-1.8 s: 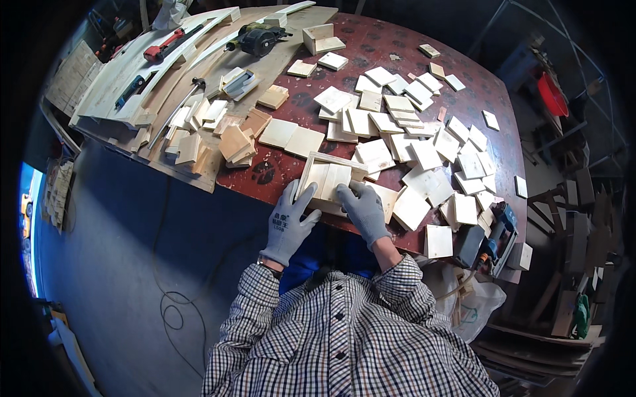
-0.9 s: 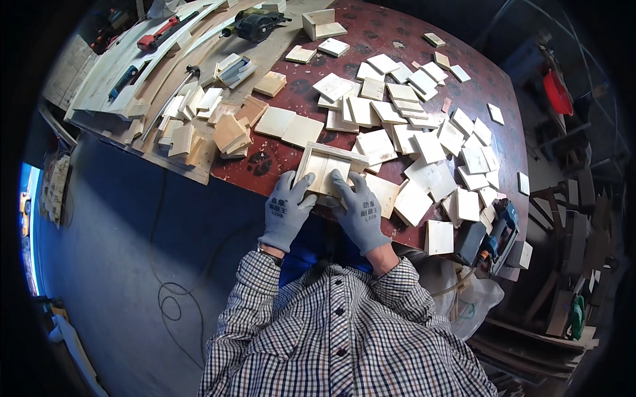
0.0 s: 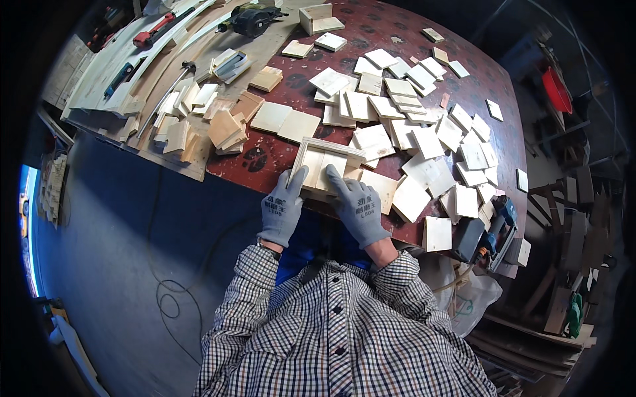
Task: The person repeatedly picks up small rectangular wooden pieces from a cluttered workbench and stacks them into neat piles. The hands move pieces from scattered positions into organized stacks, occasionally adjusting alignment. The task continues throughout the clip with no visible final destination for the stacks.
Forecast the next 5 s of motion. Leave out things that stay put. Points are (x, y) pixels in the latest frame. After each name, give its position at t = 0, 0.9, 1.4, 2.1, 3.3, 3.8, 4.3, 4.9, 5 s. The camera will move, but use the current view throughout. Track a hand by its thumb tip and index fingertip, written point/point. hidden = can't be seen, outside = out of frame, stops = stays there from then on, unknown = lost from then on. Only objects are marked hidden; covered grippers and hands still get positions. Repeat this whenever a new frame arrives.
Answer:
flat striped wooden panel: (322, 171) (325, 172) (326, 173) (326, 174) (324, 171) (339, 167) stops
left hand: (296, 198)/(303, 166) (310, 196)/(286, 165) (314, 192)/(296, 165) (318, 196)/(296, 164) (320, 193)/(298, 166) (323, 189)/(304, 161) stops
right hand: (337, 201)/(331, 168) (333, 199)/(342, 164) (326, 195)/(355, 161) (333, 200)/(351, 165) (331, 197)/(350, 168) (350, 189)/(357, 167) (351, 188)/(362, 169) stops

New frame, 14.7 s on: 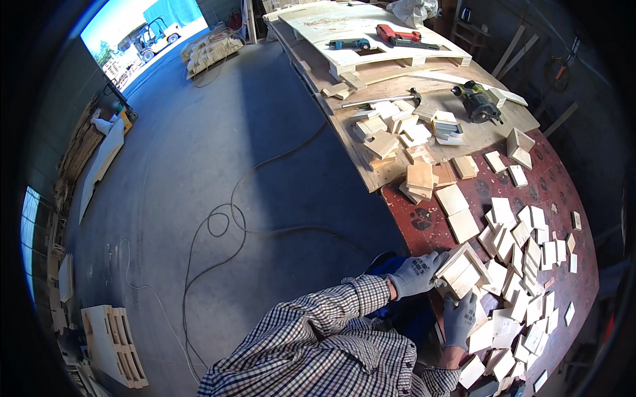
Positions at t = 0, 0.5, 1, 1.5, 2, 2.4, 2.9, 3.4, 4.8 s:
flat striped wooden panel: (460, 277) (462, 275) (463, 275) (464, 276) (464, 276) (464, 276) (463, 276) (459, 275) (450, 264)
partly built wooden box frame: (463, 266) (464, 265) (466, 265) (467, 266) (467, 265) (467, 266) (466, 266) (463, 266) (455, 256)

